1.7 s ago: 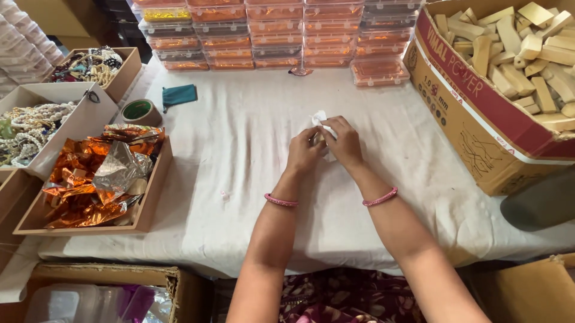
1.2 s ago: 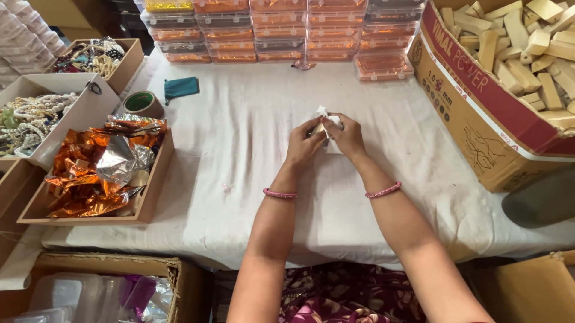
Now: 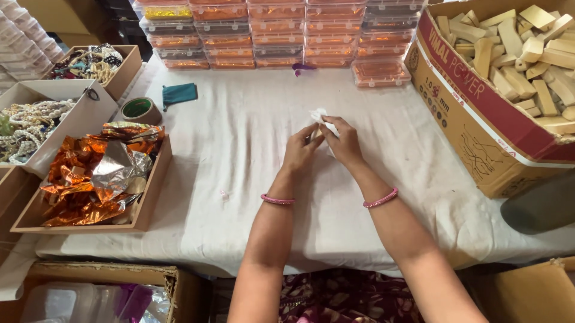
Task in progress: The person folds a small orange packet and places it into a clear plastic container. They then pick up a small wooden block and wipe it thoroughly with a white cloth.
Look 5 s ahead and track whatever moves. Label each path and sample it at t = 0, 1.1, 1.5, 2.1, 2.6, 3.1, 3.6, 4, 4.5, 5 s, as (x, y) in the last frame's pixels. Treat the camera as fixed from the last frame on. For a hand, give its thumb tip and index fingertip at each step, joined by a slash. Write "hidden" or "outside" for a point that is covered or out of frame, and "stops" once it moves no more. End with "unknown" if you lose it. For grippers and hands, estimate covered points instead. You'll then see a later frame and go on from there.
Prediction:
small wooden block: (315, 134) (306, 121) (295, 129) (307, 143) (305, 138) (302, 133) (299, 128) (295, 121) (321, 141) (316, 143)
white cloth: (323, 123) (314, 110) (314, 152) (322, 138) (323, 129) (327, 141) (303, 118) (310, 145) (337, 139) (333, 143)
left hand: (323, 136)/(321, 125) (296, 123)/(310, 114) (286, 120)/(281, 109) (316, 155)/(307, 122) (312, 149)/(296, 117) (320, 144)/(314, 129) (300, 125)/(314, 120) (295, 121)/(287, 110) (323, 147)/(309, 135) (316, 152)/(305, 143)
right hand: (323, 126)/(324, 117) (298, 142)/(307, 115) (305, 147)/(305, 126) (316, 144)/(313, 136) (311, 142)/(309, 137) (322, 134)/(320, 126) (296, 143)/(296, 122) (307, 134)/(307, 125) (336, 136)/(332, 129) (319, 136)/(324, 130)

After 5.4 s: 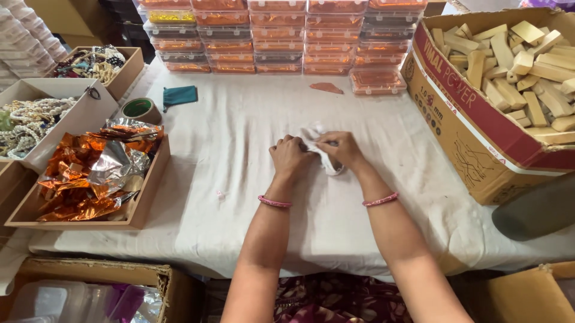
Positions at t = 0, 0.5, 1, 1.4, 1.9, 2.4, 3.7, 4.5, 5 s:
small wooden block: (313, 142) (308, 139) (290, 128) (279, 129) (309, 124) (326, 140) (300, 128) (307, 140) (293, 132)
white cloth: (322, 149) (321, 128) (298, 126) (289, 144) (319, 115) (339, 135) (314, 140) (322, 126) (319, 118)
left hand: (314, 152)/(303, 146) (315, 143)/(305, 136) (284, 124)/(296, 120) (271, 124)/(286, 119) (307, 127)/(307, 114) (328, 145)/(306, 115) (296, 128)/(297, 123) (319, 147)/(305, 124) (299, 127)/(309, 121)
right hand: (318, 143)/(316, 140) (313, 139)/(311, 133) (294, 155)/(292, 130) (294, 165)/(283, 152) (309, 136)/(320, 114) (340, 131)/(339, 122) (313, 147)/(307, 134) (313, 140)/(313, 123) (301, 150)/(305, 124)

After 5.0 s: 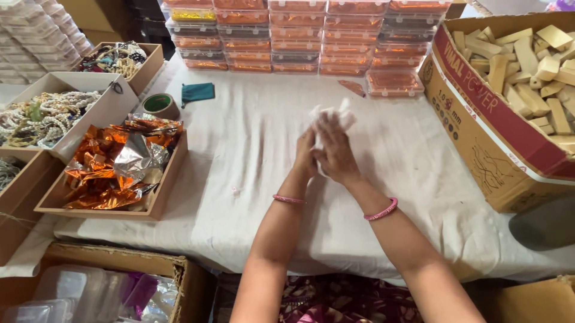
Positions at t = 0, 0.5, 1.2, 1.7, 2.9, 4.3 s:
small wooden block: (306, 131) (293, 124) (324, 145) (302, 128) (315, 130) (328, 146)
white cloth: (332, 118) (306, 141) (344, 147) (312, 141) (327, 155) (343, 131)
left hand: (311, 125)/(321, 121) (287, 126)/(303, 118) (333, 150)/(322, 135) (294, 124)/(305, 123) (316, 123)/(310, 109) (323, 129)/(329, 120)
right hand: (313, 148)/(318, 123) (309, 160)/(297, 147) (330, 141)/(331, 135) (308, 157)/(307, 143) (324, 139)/(321, 129) (327, 142)/(334, 116)

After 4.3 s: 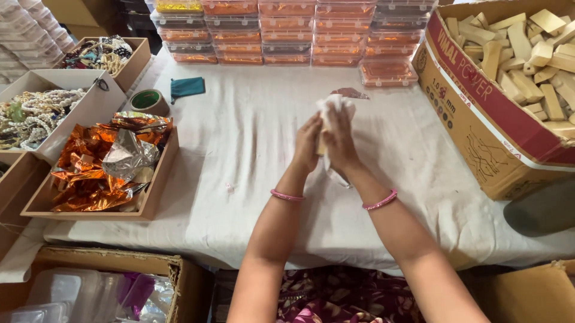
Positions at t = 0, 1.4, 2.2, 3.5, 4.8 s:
small wooden block: (322, 136) (300, 116) (325, 141) hidden (316, 140)
white cloth: (336, 121) (302, 127) (340, 109) (319, 115) (335, 109)
left hand: (316, 120)/(322, 110) (290, 120)/(306, 113) (324, 128)/(332, 123) (309, 121)/(318, 112) (310, 121)/(322, 115)
right hand: (321, 133)/(327, 106) (298, 148)/(293, 129) (318, 134)/(318, 113) (306, 144)/(311, 118) (315, 136)/(316, 112)

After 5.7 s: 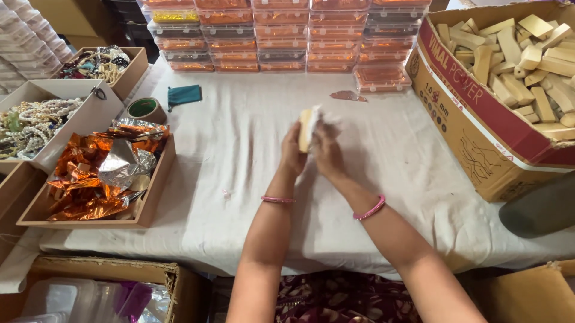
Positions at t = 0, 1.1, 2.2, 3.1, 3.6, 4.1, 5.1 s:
small wooden block: (305, 130) hidden (296, 126) hidden hidden (320, 134) (316, 144)
white cloth: (319, 121) (331, 129) (311, 126) (316, 124) (306, 130) (328, 134) (331, 132)
left hand: (295, 124)/(308, 117) (338, 161)/(331, 138) (298, 124)/(307, 116) (300, 124)/(311, 117) (291, 124)/(306, 120) (318, 127)/(318, 118) (327, 151)/(308, 130)
right hand: (317, 138)/(320, 120) (332, 129)/(330, 130) (309, 146)/(303, 128) (300, 153)/(303, 124) (297, 158)/(293, 133) (335, 128)/(330, 126) (325, 136)/(327, 132)

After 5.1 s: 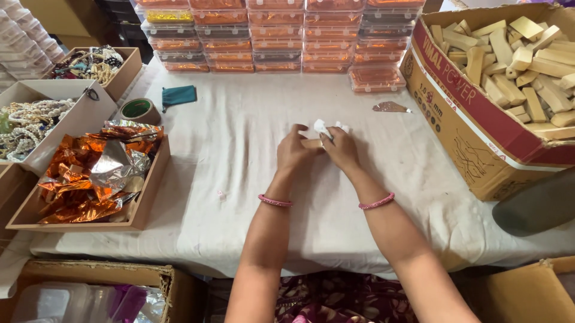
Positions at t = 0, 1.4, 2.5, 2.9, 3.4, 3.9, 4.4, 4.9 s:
small wooden block: (313, 144) (331, 142) (301, 131) (311, 140) hidden hidden hidden hidden
white cloth: (328, 131) (343, 110) (312, 146) (333, 130) (332, 129) (324, 131) (324, 129) (320, 128)
left hand: (323, 151)/(305, 130) (327, 129)/(334, 122) (299, 123)/(286, 109) (315, 149)/(304, 119) (313, 146)/(296, 117) (311, 149)/(297, 119) stops
right hand: (322, 135)/(324, 131) (341, 120)/(344, 103) (309, 138)/(310, 127) (321, 141)/(319, 133) (309, 142)/(309, 136) (316, 145)/(311, 139) (319, 142)/(313, 136) (314, 143)/(308, 140)

